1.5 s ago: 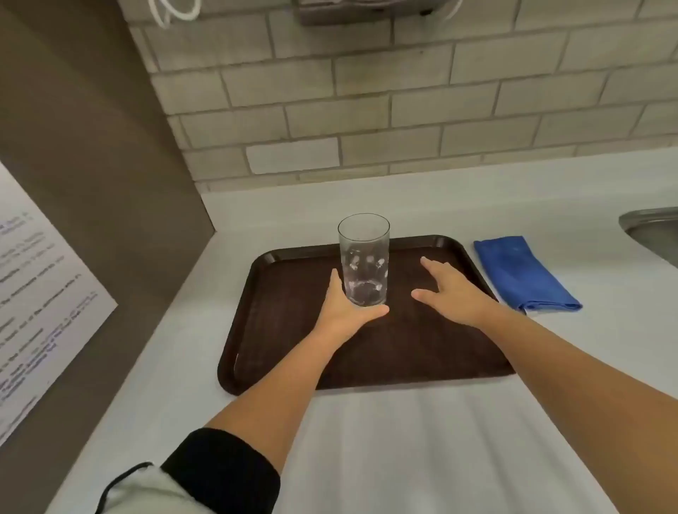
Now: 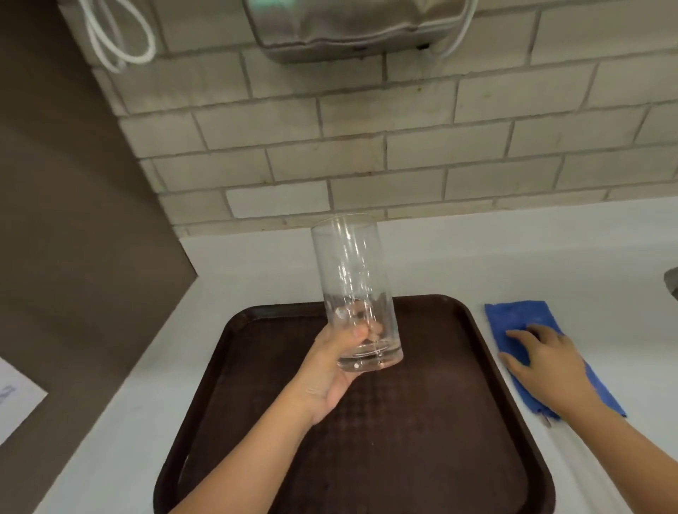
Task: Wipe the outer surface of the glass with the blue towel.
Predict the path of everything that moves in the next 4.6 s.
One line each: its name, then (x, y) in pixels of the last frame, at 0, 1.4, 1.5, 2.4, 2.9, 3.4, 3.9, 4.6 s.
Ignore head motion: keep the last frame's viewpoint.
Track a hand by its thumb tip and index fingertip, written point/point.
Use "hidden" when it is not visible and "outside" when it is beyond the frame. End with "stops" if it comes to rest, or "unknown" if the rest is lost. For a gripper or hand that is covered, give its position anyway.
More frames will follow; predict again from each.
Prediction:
clear drinking glass: (357, 295) (404, 281) (397, 284) (398, 291) (389, 281) (368, 245) (396, 248) (317, 231)
blue towel: (549, 355) (427, 311) (425, 304) (385, 288) (403, 211) (405, 282) (423, 300) (359, 230)
left hand: (379, 341)/(387, 319) (429, 326)/(443, 302) (432, 320)/(446, 304) (421, 341)/(427, 327) (413, 325)/(412, 308) (387, 295)/(398, 269) (399, 264)/(373, 250) (323, 244)/(366, 249)
right hand: (513, 363)/(518, 342) (396, 329)/(382, 284) (396, 304)/(377, 263) (396, 304)/(366, 308) (408, 225)/(381, 206) (404, 245)/(411, 203) (429, 254)/(454, 216) (341, 197)/(342, 149)

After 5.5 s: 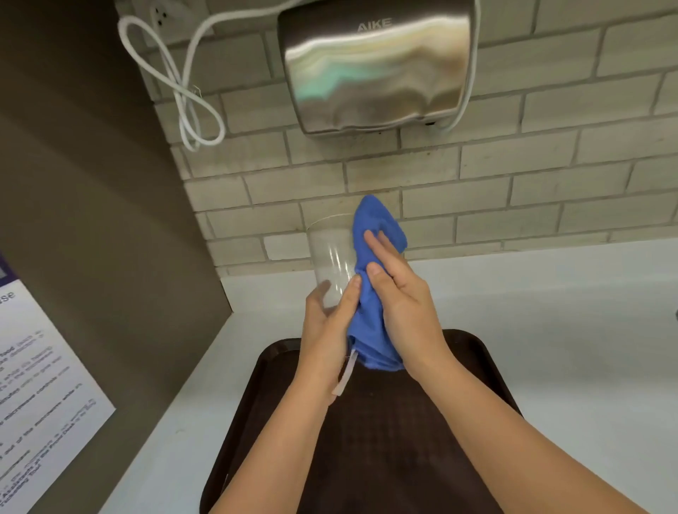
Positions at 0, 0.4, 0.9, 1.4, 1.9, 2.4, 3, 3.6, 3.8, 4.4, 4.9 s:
clear drinking glass: (339, 278) (344, 279) (345, 277) (310, 279) (316, 271) (291, 273) (330, 265) (287, 289) (282, 275) (272, 281) (299, 282)
blue towel: (373, 284) (367, 247) (380, 297) (339, 292) (348, 263) (321, 262) (358, 277) (316, 278) (323, 264) (306, 317) (332, 320)
left hand: (366, 281)/(350, 275) (353, 277)/(382, 276) (350, 279)/(384, 283) (326, 274)/(345, 266) (329, 275)/(359, 270) (296, 261)/(344, 250) (323, 260)/(344, 266) (311, 283)/(344, 270) (285, 280)/(326, 261) (268, 272)/(319, 269) (289, 276)/(338, 279)
right hand: (366, 262)/(365, 223) (349, 229)/(346, 194) (366, 284)/(372, 242) (322, 283)/(318, 239) (331, 240)/(329, 202) (298, 245)/(288, 203) (347, 256)/(355, 212) (286, 274)/(273, 224) (312, 240)/(306, 197) (295, 307)/(281, 260) (312, 291)/(324, 245)

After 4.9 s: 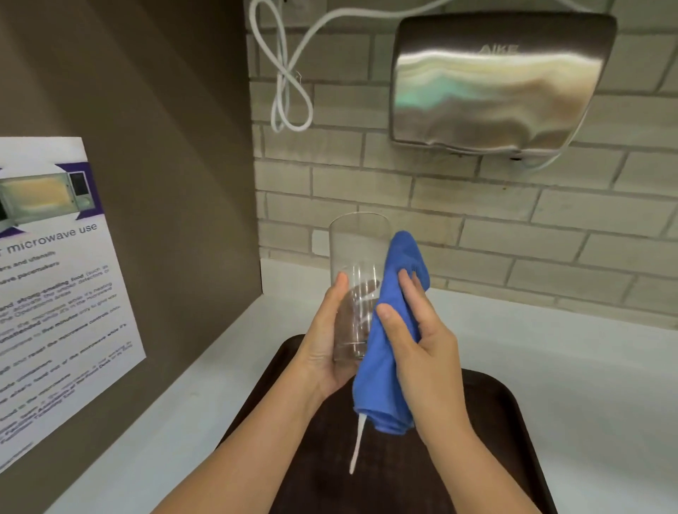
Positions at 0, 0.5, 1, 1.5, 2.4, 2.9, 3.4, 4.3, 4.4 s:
clear drinking glass: (359, 286) (349, 285) (365, 296) (376, 267) (349, 287) (371, 296) (383, 277) (356, 291) (349, 296)
blue towel: (390, 334) (375, 337) (387, 349) (380, 328) (382, 314) (392, 335) (395, 328) (397, 378) (418, 390)
left hand: (355, 278)/(396, 293) (346, 278)/(386, 293) (364, 288)/(387, 300) (373, 250)/(356, 238) (361, 284)/(397, 290) (386, 300)/(392, 285) (395, 281)/(367, 265) (383, 291)/(362, 270) (375, 295)/(350, 278)
right hand: (377, 300)/(399, 256) (370, 304)/(385, 262) (396, 302)/(382, 288) (400, 281)/(411, 256) (364, 294)/(374, 241) (405, 285)/(399, 264) (413, 281)/(423, 254) (398, 316)/(378, 311) (410, 332)/(391, 331)

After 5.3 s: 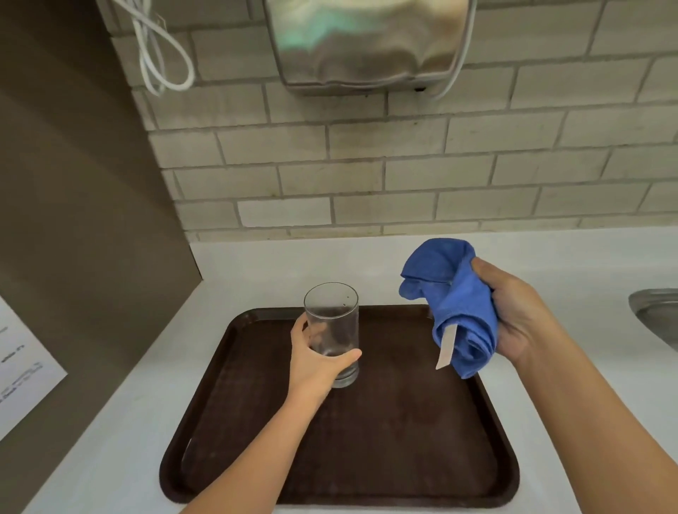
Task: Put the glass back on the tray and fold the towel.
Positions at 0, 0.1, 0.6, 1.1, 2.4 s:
blue towel: (456, 302) (450, 303) (433, 293) (428, 269) (533, 375)
left hand: (362, 355)/(312, 312) (362, 356)/(311, 312) (409, 252)/(395, 234) (444, 203)/(442, 210) (500, 318)/(502, 320)
right hand: (464, 259)/(442, 269) (458, 257)/(437, 269) (442, 250)/(425, 228) (461, 240)/(477, 207) (537, 331)/(526, 322)

